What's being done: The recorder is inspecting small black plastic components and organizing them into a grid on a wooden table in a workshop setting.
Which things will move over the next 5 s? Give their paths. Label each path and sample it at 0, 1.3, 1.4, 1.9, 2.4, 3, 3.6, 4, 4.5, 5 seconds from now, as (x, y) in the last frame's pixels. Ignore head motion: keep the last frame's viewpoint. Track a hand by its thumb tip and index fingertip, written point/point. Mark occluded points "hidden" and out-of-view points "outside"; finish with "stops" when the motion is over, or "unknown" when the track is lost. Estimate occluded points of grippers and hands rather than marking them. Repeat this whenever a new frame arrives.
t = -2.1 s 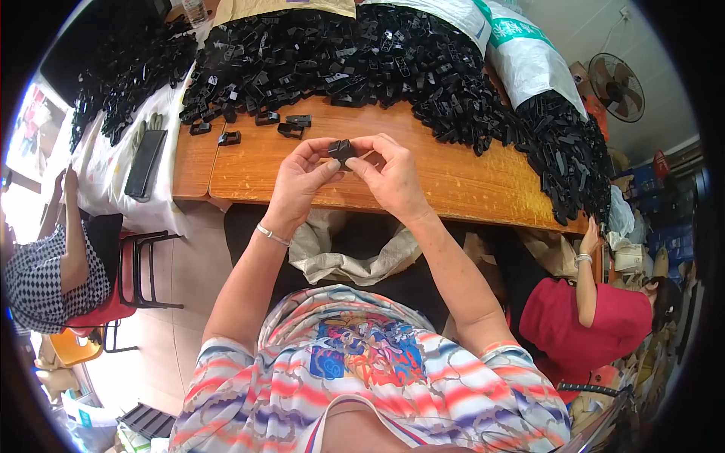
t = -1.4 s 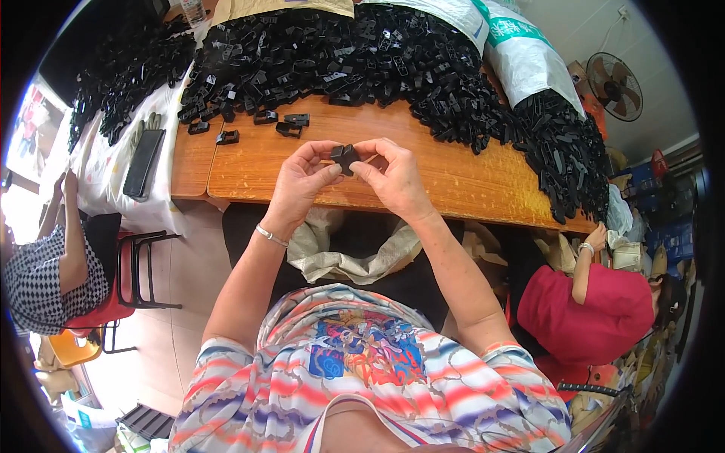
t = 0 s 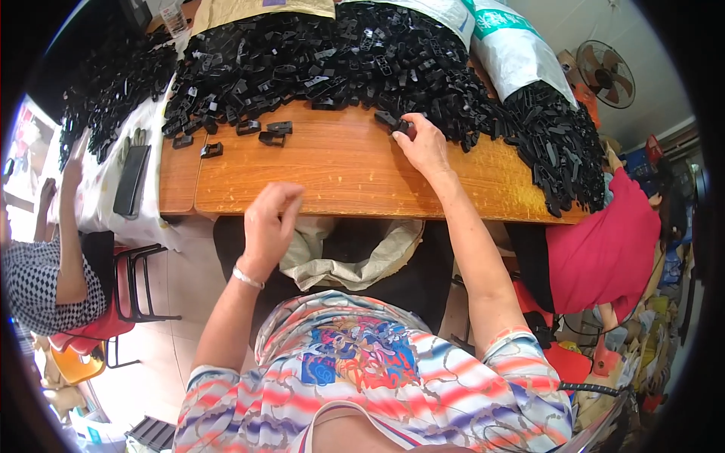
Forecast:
black plastic frame piece: (271, 138) (300, 160) (307, 166) (338, 172) (331, 173) (337, 179) (333, 193) hidden hidden hidden
black plastic insert piece: (403, 127) (378, 169) (364, 170) (353, 176) (351, 174) (350, 177) (343, 194) hidden hidden hidden
black plastic frame piece: (280, 127) (280, 127) (280, 127) (280, 127) (280, 127) (280, 127) (280, 127) (280, 127) (284, 129) (295, 142)
black plastic insert piece: (386, 119) (386, 119) (386, 119) (386, 119) (386, 119) (386, 119) (386, 119) (386, 119) (352, 131) (367, 155)
left hand: (298, 201)/(298, 191) (313, 167)/(296, 156) (326, 159)/(315, 156) (330, 168)/(338, 153) (333, 178)/(334, 162) (337, 187)/(338, 167) (343, 197)/(342, 179) (344, 237)/(342, 218) (281, 132)/(283, 117) (291, 136)/(286, 130)
right hand: (397, 134)/(406, 119) (381, 176)/(380, 163) (365, 181)/(366, 167) (353, 187)/(360, 172) (352, 188)/(356, 171) (349, 190)/(353, 175) (342, 205)/(353, 195) (366, 164)/(370, 156) (340, 136)/(351, 129) (355, 159)/(369, 155)

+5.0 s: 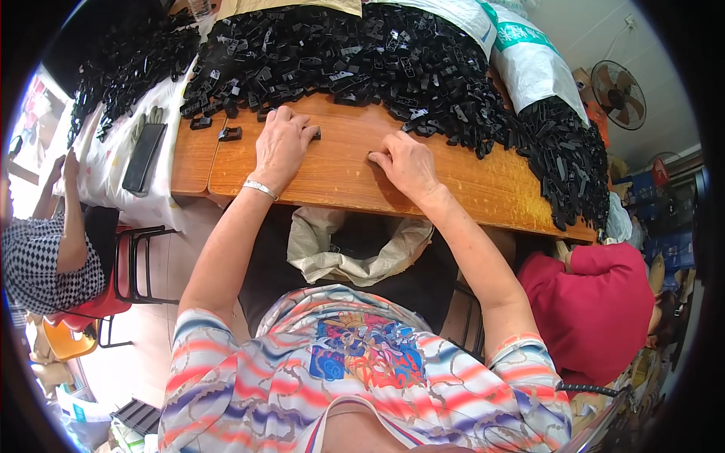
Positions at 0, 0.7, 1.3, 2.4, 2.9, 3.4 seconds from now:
black plastic frame piece: (314, 134) (340, 148) (340, 163) hidden hidden hidden
black plastic insert piece: (383, 153) (360, 149) (350, 166) hidden hidden hidden
black plastic frame piece: (230, 134) (230, 134) (230, 134) (234, 132) (300, 147) (339, 158)
black plastic insert piece: hidden hidden hidden (396, 136) (385, 158) (352, 161)
left hand: (310, 127)/(305, 121) (338, 155)/(340, 138) (352, 169)/(346, 152) (227, 138)/(230, 119) (300, 153)/(299, 144) (336, 170)/(339, 149)
right hand: (371, 155)/(386, 153) (361, 162)/(366, 145) (351, 182)/(358, 166) (404, 144)/(395, 142) (391, 160)/(389, 151) (352, 173)/(360, 160)

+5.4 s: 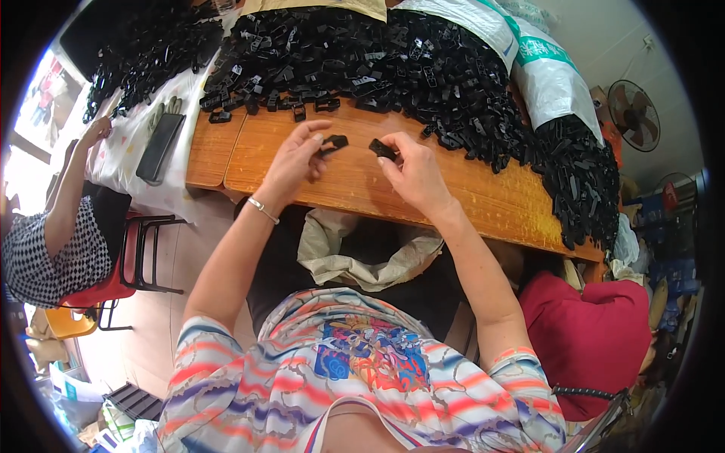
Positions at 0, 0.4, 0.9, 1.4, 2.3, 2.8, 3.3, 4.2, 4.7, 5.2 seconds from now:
black plastic frame piece: (333, 144) (347, 157) (348, 163) (347, 186) hidden hidden hidden hidden hidden hidden
black plastic insert piece: (383, 149) (369, 155) (364, 165) (362, 189) hidden hidden hidden hidden hidden hidden
black plastic frame piece: (299, 112) (299, 112) (299, 112) (299, 112) (301, 107) (324, 134) (354, 151) (354, 165) (361, 190) hidden
black plastic insert piece: hidden hidden hidden hidden (430, 128) (411, 143) (383, 152) (368, 168) (371, 194) hidden
left hand: (316, 132)/(324, 125) (346, 157)/(357, 147) (352, 174)/(357, 152) (355, 188)/(358, 163) (298, 115)/(301, 97) (319, 127)/(326, 120) (349, 148)/(349, 135) (356, 171)/(353, 157) (358, 197)/(360, 185) (314, 119)/(310, 103)
right hand: (384, 157)/(386, 140) (369, 164)/(368, 143) (369, 173)/(361, 153) (361, 200)/(362, 172) (419, 133)/(428, 124) (413, 146)/(416, 137) (386, 159)/(387, 145) (376, 171)/(368, 159) (365, 207)/(365, 190) (427, 173)/(432, 159)

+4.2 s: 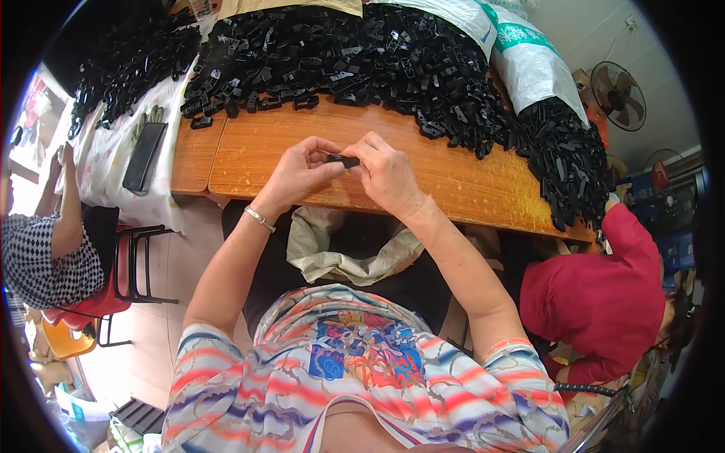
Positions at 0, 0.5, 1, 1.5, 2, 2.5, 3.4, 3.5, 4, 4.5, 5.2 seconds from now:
black plastic frame piece: (336, 160) (344, 184) hidden hidden hidden hidden hidden hidden hidden hidden hidden
black plastic insert piece: (351, 162) (356, 188) hidden hidden hidden hidden hidden hidden hidden hidden hidden
black plastic frame piece: (306, 102) (306, 102) (306, 102) (325, 122) (342, 147) (347, 161) hidden hidden hidden hidden hidden
black plastic insert piece: hidden hidden hidden (416, 146) (364, 145) (363, 163) hidden hidden hidden hidden hidden
black plastic frame piece: hidden hidden hidden hidden hidden hidden hidden hidden (352, 119) (359, 148) (359, 159)
black plastic insert piece: hidden hidden hidden hidden (432, 131) (432, 131) (432, 131) (432, 131) (417, 140) (378, 147) (373, 159)
left hand: (339, 166)/(336, 152) (342, 192)/(344, 180) (295, 117)/(291, 102) (317, 130)/(314, 124) (340, 157)/(340, 140) (351, 168)/(350, 155) (337, 135)/(336, 121) (340, 118)/(340, 102) (343, 114)/(346, 108) (362, 146)/(366, 138) (364, 166)/(364, 148)
right hand: (359, 165)/(351, 153) (350, 201)/(350, 184) (411, 163)/(415, 150) (411, 152)/(423, 142) (364, 154)/(368, 138) (364, 168)/(360, 154) (380, 201)/(386, 188) (404, 164)/(411, 153) (413, 144)/(414, 134) (376, 159)/(379, 140) (377, 164)/(372, 152)

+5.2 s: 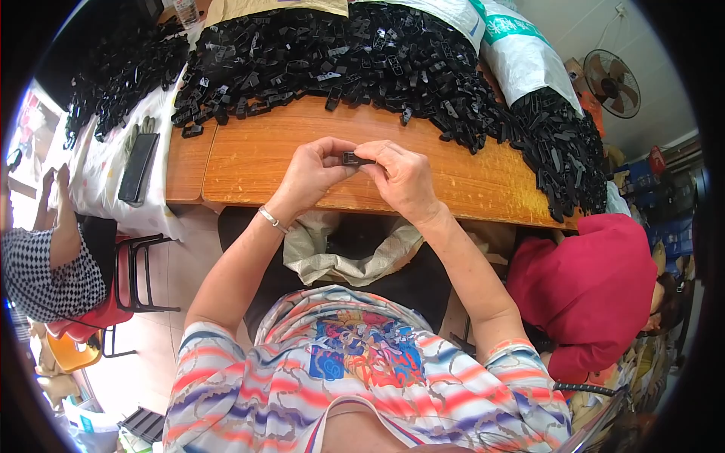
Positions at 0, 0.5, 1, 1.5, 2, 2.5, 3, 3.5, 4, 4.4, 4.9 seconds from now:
black plastic frame piece: (349, 160) (351, 172) (350, 186) (351, 202) hidden hidden hidden hidden hidden hidden hidden
black plastic insert piece: (361, 160) (363, 173) (360, 186) (360, 202) hidden hidden hidden hidden hidden hidden hidden
black plastic frame piece: (332, 102) (332, 102) (332, 102) (332, 102) (336, 110) (339, 116) (354, 134) (351, 133) (346, 144) (345, 159) hidden
black plastic insert piece: (406, 116) (406, 116) (406, 116) (406, 116) (406, 116) (397, 121) (380, 138) (363, 134) (360, 148) (360, 164) hidden
left hand: (354, 166)/(354, 148) (352, 180)/(352, 165) (348, 189)/(349, 183) (349, 208)/(349, 199) (337, 106)/(324, 91) (341, 122)/(330, 106) (352, 131)/(351, 136) (350, 138)/(351, 123) (354, 151)/(355, 129) (361, 162)/(363, 151) (278, 138)/(271, 113)
right hand: (367, 165)/(362, 152) (359, 184)/(361, 160) (353, 194)/(356, 179) (358, 214)/(356, 198) (379, 191)/(382, 180) (391, 127)/(398, 113) (366, 149)/(381, 144) (364, 144)/(370, 129) (360, 157)/(364, 143) (358, 172)/(369, 153) (360, 214)/(364, 193)

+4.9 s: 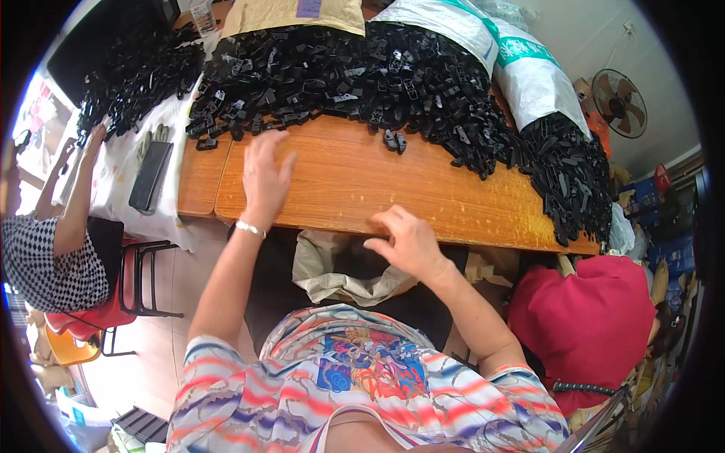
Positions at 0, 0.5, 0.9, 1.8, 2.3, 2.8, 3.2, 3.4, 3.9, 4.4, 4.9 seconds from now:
black plastic frame piece: hidden hidden (337, 157) (349, 180) (353, 184) (353, 188) (349, 211) (348, 248) hidden hidden hidden
black plastic insert piece: (389, 140) (385, 142) (388, 174) (365, 188) (369, 193) (368, 197) (360, 216) (356, 249) hidden hidden hidden
black plastic frame piece: hidden hidden hidden (315, 153) (315, 153) (315, 153) (315, 153) (315, 153) (315, 149) (330, 167) (352, 183)
black plastic insert piece: (400, 143) (400, 143) (400, 143) (400, 143) (400, 143) (400, 143) (400, 143) (400, 143) (403, 140) (397, 182) (380, 190)
bunch of black plastic pieces: hidden (328, 135) (365, 148) stops
left hand: (292, 157)/(286, 132) (315, 146)/(317, 126) (335, 164)/(334, 146) (349, 188)/(350, 174) (353, 193)/(354, 177) (360, 201)/(359, 181) (358, 215)/(356, 207) (356, 251)/(351, 234) (317, 153)/(309, 141) (325, 174)/(320, 158) (342, 189)/(341, 173)
right hand: (371, 237)/(376, 216) (381, 152)/(387, 138) (392, 167)/(390, 160) (364, 195)/(366, 175) (369, 200)/(369, 180) (370, 205)/(369, 184) (360, 226)/(367, 214) (388, 201)/(392, 195) (397, 141)/(404, 132) (395, 176)/(393, 168) (379, 193)/(380, 179)

